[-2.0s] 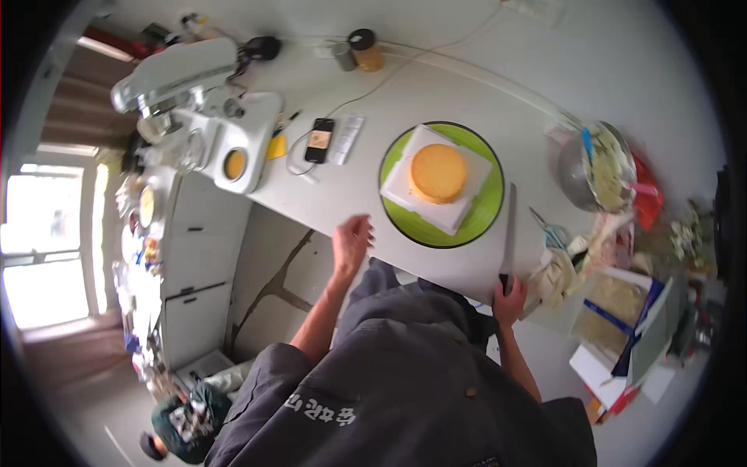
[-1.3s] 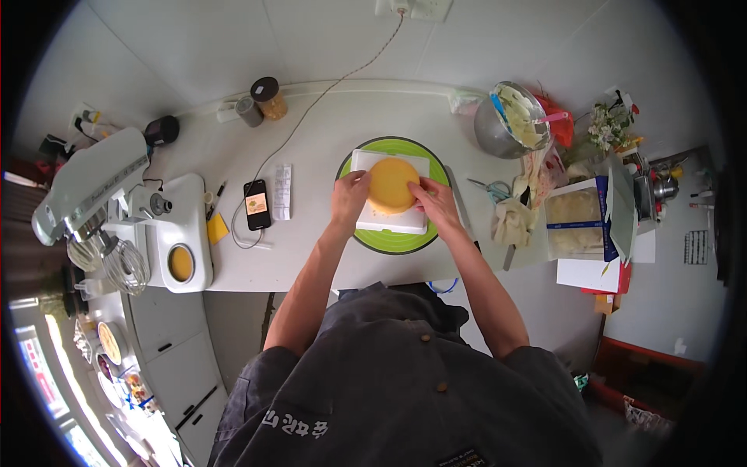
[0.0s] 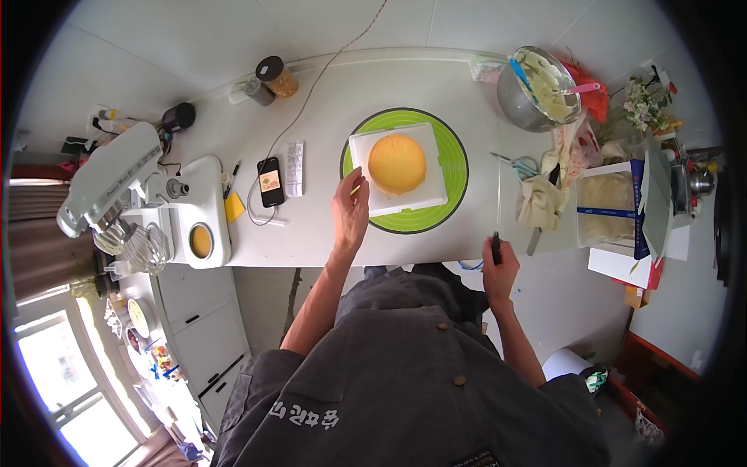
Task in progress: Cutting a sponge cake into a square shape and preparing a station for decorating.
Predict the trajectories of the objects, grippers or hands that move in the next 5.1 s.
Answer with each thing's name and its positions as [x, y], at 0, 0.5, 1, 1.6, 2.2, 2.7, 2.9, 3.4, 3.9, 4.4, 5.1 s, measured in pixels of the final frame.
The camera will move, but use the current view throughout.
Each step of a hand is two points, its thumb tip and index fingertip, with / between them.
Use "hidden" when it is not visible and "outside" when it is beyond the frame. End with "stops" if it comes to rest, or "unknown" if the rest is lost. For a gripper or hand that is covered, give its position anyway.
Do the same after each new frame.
long serrated knife with black handle: [498, 210] [433, 192] [432, 189] [432, 190] [431, 184] [434, 197] [431, 198] [439, 197] [479, 205] [477, 203] [458, 192]
sponge cake offcut: hidden hidden hidden hidden hidden hidden hidden [420, 142] [435, 146] [359, 91] [338, 171]
left hand: [365, 182]/[360, 170] [411, 178]/[416, 157] [412, 178]/[411, 156] [411, 178]/[410, 156] [413, 178]/[410, 154] [415, 180]/[412, 155] [413, 179]/[410, 154] [410, 176]/[409, 153] [424, 139]/[438, 121] [359, 105]/[354, 98] [330, 211]/[329, 199]
right hand: [489, 247]/[490, 241] [440, 249]/[447, 225] [439, 248]/[445, 224] [442, 245]/[446, 222] [442, 236]/[445, 214] [446, 252]/[450, 230] [442, 251]/[447, 231] [453, 251]/[455, 232] [481, 264]/[488, 244] [483, 261]/[489, 240] [466, 250]/[471, 231]

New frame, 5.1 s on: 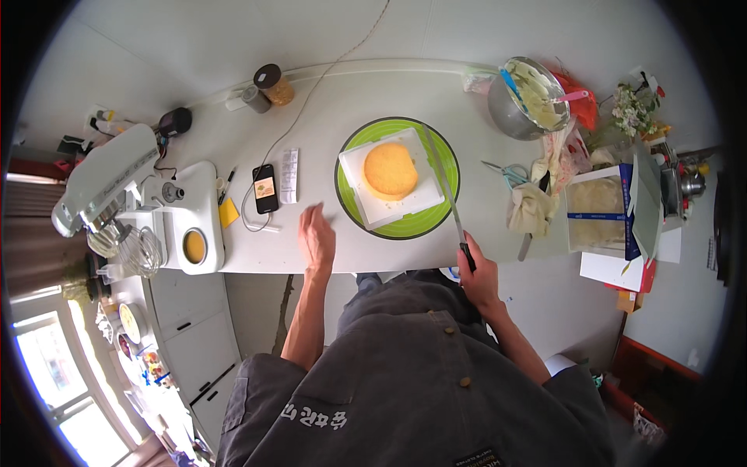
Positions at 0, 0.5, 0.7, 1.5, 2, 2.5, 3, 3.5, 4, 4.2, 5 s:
yellow sponge cake: [390, 170] [393, 172] [393, 173] [400, 180] stops
long serrated knife with black handle: [451, 198] [446, 213] [445, 215] [434, 211] [436, 207] [438, 207] [434, 203] [437, 219] [444, 232] [441, 216] [466, 210]
sponge cake offcut: [332, 180] [317, 233] stops
sponge cake offcut: hidden hidden hidden hidden hidden hidden hidden hidden [435, 190] [435, 190] [330, 188]
left hand: [325, 218]/[323, 206] [367, 187]/[398, 174] [368, 190]/[398, 174] [404, 197]/[414, 178] [415, 192]/[414, 173] [413, 194]/[412, 174] [414, 194]/[415, 176] [412, 194]/[414, 183] [413, 192]/[412, 173] [415, 191]/[413, 170] [332, 194]/[320, 184]
right hand: [459, 255]/[463, 237] [451, 264]/[456, 246] [450, 262]/[456, 244] [438, 264]/[445, 243] [452, 260]/[454, 240] [456, 258]/[457, 237] [451, 255]/[452, 233] [452, 265]/[453, 246] [460, 276]/[461, 259] [460, 263]/[462, 244] [474, 261]/[478, 243]

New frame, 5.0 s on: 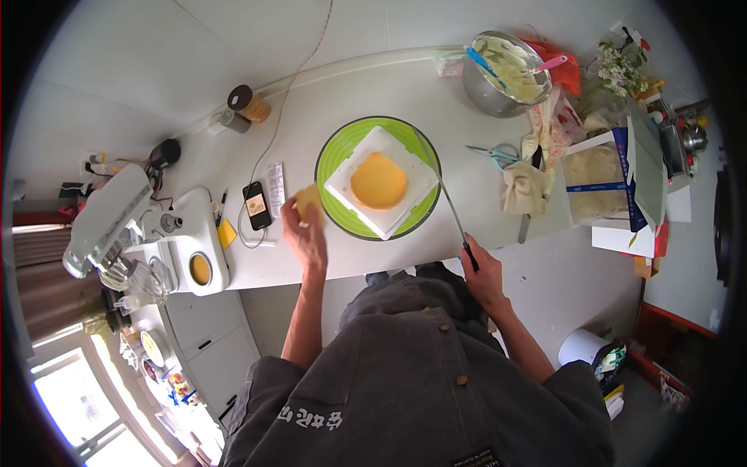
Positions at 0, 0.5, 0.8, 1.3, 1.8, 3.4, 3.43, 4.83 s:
long serrated knife with black handle: [449, 201] [439, 194] [432, 199] [425, 197] [420, 191] [416, 202] [418, 206] [423, 215]
sponge cake offcut: [307, 201] [308, 228] [309, 242] stops
left hand: [311, 206]/[300, 197] [318, 224]/[309, 210] [379, 206]/[390, 183] [384, 202]/[389, 181] [349, 177]/[346, 160] [397, 182]/[395, 162] stops
right hand: [464, 253]/[467, 234] [452, 249]/[455, 231] [445, 251]/[449, 232] [439, 243]/[442, 226] [437, 235]/[439, 218] [429, 252]/[432, 231] [429, 254]/[432, 234] [441, 269]/[444, 251]

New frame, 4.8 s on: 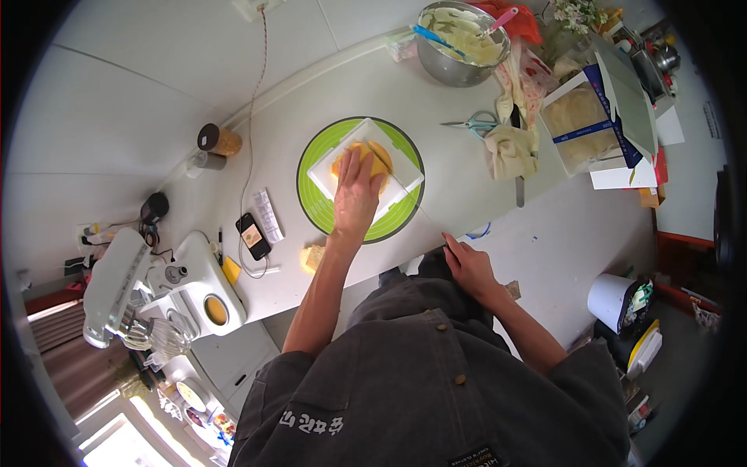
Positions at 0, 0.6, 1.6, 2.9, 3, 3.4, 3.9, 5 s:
long serrated knife with black handle: [416, 204] [447, 197] [425, 186] [395, 194] [395, 192] [395, 191] [395, 194] [391, 185]
sponge cake offcut: [382, 153] [390, 136] [328, 254] stops
left hand: [378, 176]/[368, 157] [374, 143]/[383, 122] [326, 211]/[325, 209] [365, 176]/[356, 158] stops
right hand: [446, 254]/[445, 234] [469, 250]/[470, 230] [450, 240]/[451, 220] [425, 239]/[421, 217] [426, 238]/[422, 216] [424, 237]/[419, 215] [422, 236]/[418, 216] [421, 228]/[418, 210]

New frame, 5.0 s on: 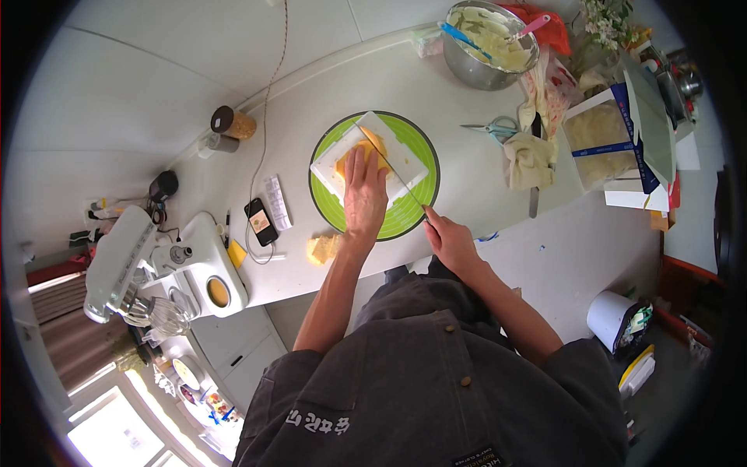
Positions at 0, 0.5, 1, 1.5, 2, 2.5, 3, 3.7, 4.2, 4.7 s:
long serrated knife with black handle: [404, 184] [446, 211] [509, 191] [481, 163] [472, 155] [480, 164] stops
sponge cake offcut: [375, 140] [375, 140] [400, 131] [422, 162] [327, 252] [339, 240] [440, 295] [532, 341] hidden hidden
left hand: [382, 172]/[373, 154] [356, 158]/[363, 129] [387, 140]/[390, 126] [406, 175]/[405, 170] [321, 260]/[313, 254] [331, 232]/[320, 228] [366, 250]/[361, 245] [452, 276]/[451, 266] [441, 284]/[439, 274] [415, 299]/[412, 293]
right hand: [430, 231]/[429, 212] [466, 250]/[464, 230] [518, 237]/[520, 221] [504, 204]/[503, 185] [501, 205]/[495, 187] [376, 245]/[381, 226] [363, 242]/[367, 243] [543, 331]/[537, 327] [576, 339]/[576, 334] [533, 311]/[532, 308]

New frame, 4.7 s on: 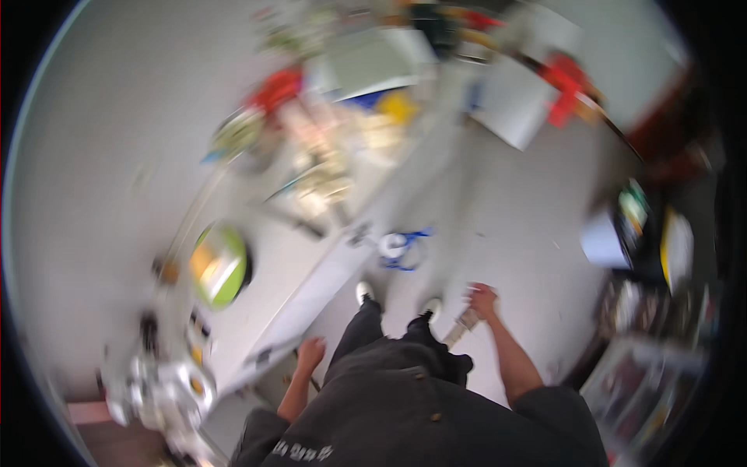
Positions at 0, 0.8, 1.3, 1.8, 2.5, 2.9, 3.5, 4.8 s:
long serrated knife with black handle: [292, 219] [292, 219] [292, 219] [286, 216] [229, 245] [221, 251] [227, 259] [228, 276]
left hand: [321, 344]/[321, 341] [203, 294]/[202, 289] [210, 273]/[207, 267] [208, 271]/[199, 263] [214, 266]/[206, 255] [215, 265]/[207, 254] [216, 263]/[206, 252] [219, 256]/[206, 248]
right hand: [472, 294]/[469, 292] [245, 249]/[247, 238] [217, 260]/[220, 248] [313, 237]/[302, 220] [248, 263]/[250, 255] [235, 266]/[238, 260] [245, 276]/[243, 268] [247, 284]/[246, 279]

